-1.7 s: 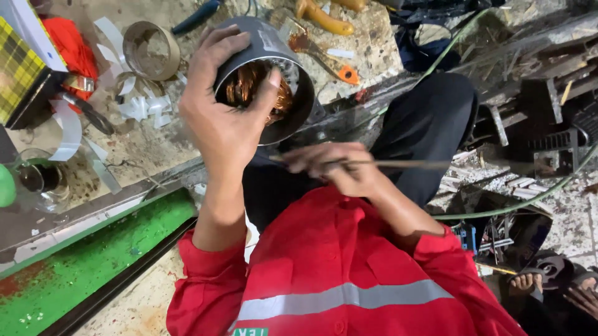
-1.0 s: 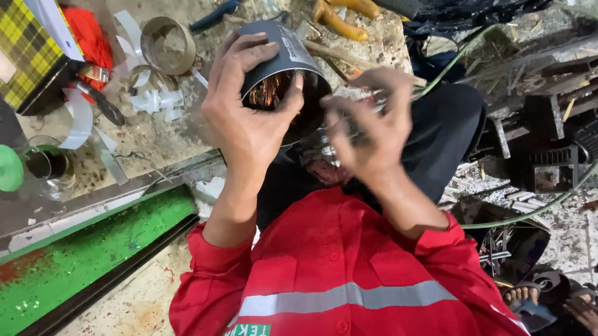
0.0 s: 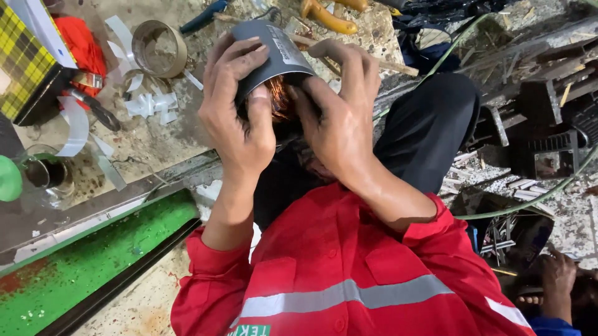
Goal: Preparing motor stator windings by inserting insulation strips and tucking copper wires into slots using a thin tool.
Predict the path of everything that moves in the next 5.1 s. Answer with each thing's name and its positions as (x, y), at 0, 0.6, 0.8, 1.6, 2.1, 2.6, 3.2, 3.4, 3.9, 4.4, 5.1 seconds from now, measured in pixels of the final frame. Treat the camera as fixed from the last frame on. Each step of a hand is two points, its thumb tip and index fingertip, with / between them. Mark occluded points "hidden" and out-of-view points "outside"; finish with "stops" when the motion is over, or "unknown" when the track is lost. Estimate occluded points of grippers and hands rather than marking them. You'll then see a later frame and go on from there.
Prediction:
left hand: (257, 84)/(264, 53) (255, 87)/(263, 56) (254, 88)/(263, 57) (257, 92)/(263, 60) (259, 95)/(266, 63) (258, 90)/(264, 59) (257, 88)/(261, 55) (256, 87)/(261, 56) (255, 84)/(259, 51) (271, 84)/(257, 49) (285, 93)/(260, 47)
right hand: (290, 80)/(307, 88) (296, 78)/(302, 86) (295, 80)/(303, 85) (301, 92)/(309, 93) (307, 91)/(313, 98) (300, 95)/(312, 98) (303, 86)/(312, 94) (304, 82)/(316, 90) (296, 88)/(309, 89) (300, 89)/(311, 88) (297, 94)/(300, 95)

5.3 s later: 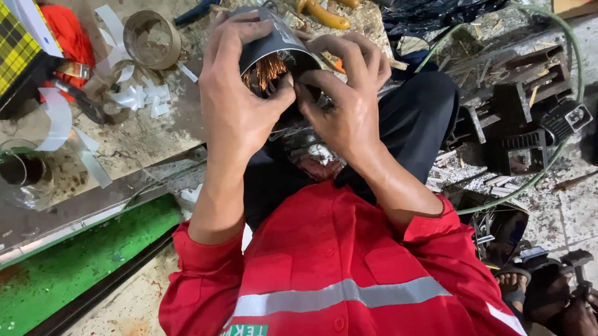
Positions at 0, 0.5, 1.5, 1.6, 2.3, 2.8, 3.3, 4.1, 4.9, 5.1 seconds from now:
left hand: (287, 77)/(267, 30) (283, 75)/(267, 34) (283, 75)/(265, 32) (284, 75)/(265, 31) (277, 68)/(265, 18) (281, 69)/(269, 19) (281, 70)/(270, 18) (280, 73)/(271, 20) (284, 83)/(272, 26) (282, 85)/(271, 27)
right hand: (299, 78)/(303, 79) (304, 78)/(309, 78) (306, 70)/(314, 76) (308, 68)/(314, 74) (298, 71)/(304, 68) (299, 68)/(305, 68) (291, 83)/(300, 73) (301, 70)/(312, 67) (292, 74)/(299, 73) (291, 74)/(299, 74)

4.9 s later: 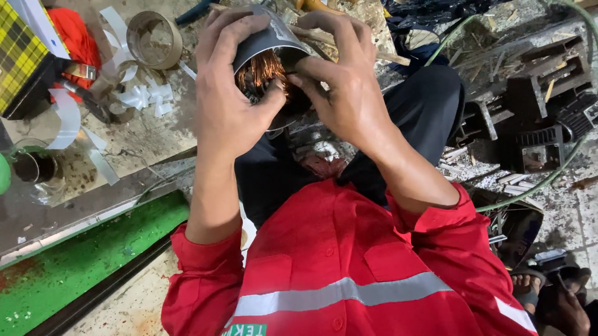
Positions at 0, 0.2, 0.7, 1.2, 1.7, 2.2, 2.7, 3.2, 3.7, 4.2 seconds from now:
right hand: (286, 73)/(295, 72) (286, 73)/(295, 72) (287, 67)/(298, 68) (298, 73)/(293, 30) (290, 70)/(293, 25) (289, 68)/(297, 26) (292, 84)/(304, 75) (294, 73)/(306, 73) (294, 63)/(299, 67) (308, 55)/(299, 62)

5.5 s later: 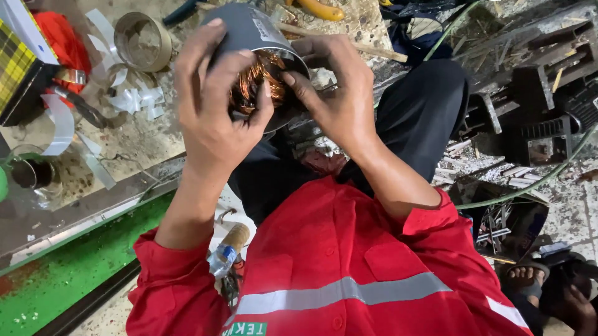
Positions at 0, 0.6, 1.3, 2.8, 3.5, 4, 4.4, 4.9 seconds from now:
left hand: (262, 75)/(243, 52) (261, 85)/(227, 34) (260, 84)/(222, 32) (267, 92)/(237, 44) (267, 95)/(236, 42) (264, 87)/(230, 35) (266, 90)/(234, 38) (267, 92)/(234, 38)
right hand: (286, 71)/(297, 51) (288, 78)/(316, 52) (270, 77)/(293, 39) (270, 77)/(279, 38) (288, 84)/(266, 26) (286, 68)/(273, 27) (271, 79)/(273, 32) (282, 80)/(277, 23)

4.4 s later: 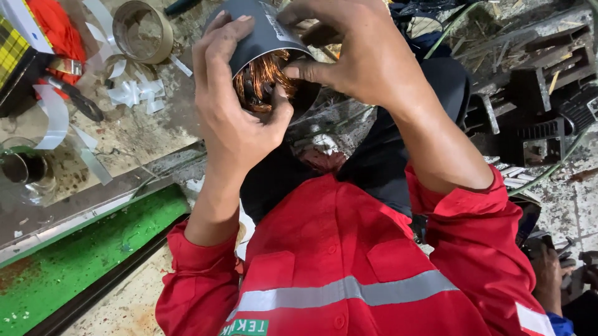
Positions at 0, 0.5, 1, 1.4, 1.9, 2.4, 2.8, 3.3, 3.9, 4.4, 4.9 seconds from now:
left hand: (275, 85)/(245, 29) (276, 87)/(246, 29) (275, 87)/(245, 30) (273, 89)/(245, 27) (274, 85)/(244, 24) (271, 91)/(244, 24) (270, 90)/(239, 21) (271, 92)/(244, 27) (274, 88)/(245, 29) (268, 101)/(244, 27) (271, 96)/(241, 27)
right hand: (280, 73)/(284, 24) (292, 75)/(290, 15) (280, 79)/(281, 18) (288, 71)/(285, 20) (279, 74)/(278, 18) (287, 76)/(267, 12) (290, 71)/(266, 18) (287, 68)/(270, 10) (294, 80)/(290, 21) (293, 77)/(289, 15) (288, 70)/(292, 18)

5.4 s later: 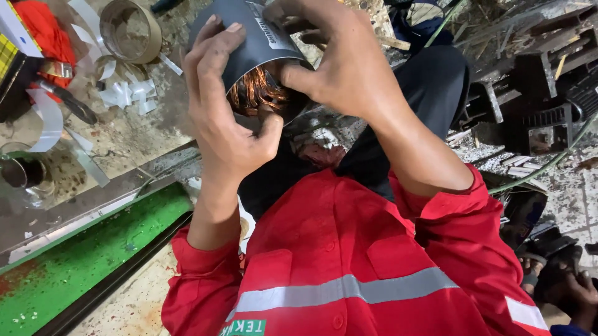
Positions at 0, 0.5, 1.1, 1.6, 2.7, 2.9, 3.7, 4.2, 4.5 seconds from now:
left hand: (267, 107)/(234, 40) (266, 86)/(229, 33) (270, 85)/(224, 33) (270, 88)/(230, 36) (271, 93)/(231, 39) (269, 89)/(226, 33) (272, 92)/(229, 42) (270, 90)/(230, 39) (269, 79)/(231, 37)
right hand: (287, 68)/(269, 19) (292, 68)/(269, 27) (297, 94)/(297, 91) (282, 71)/(324, 16) (288, 85)/(281, 24) (290, 73)/(307, 44) (285, 74)/(289, 78) (283, 78)/(282, 74) (276, 72)/(287, 78)

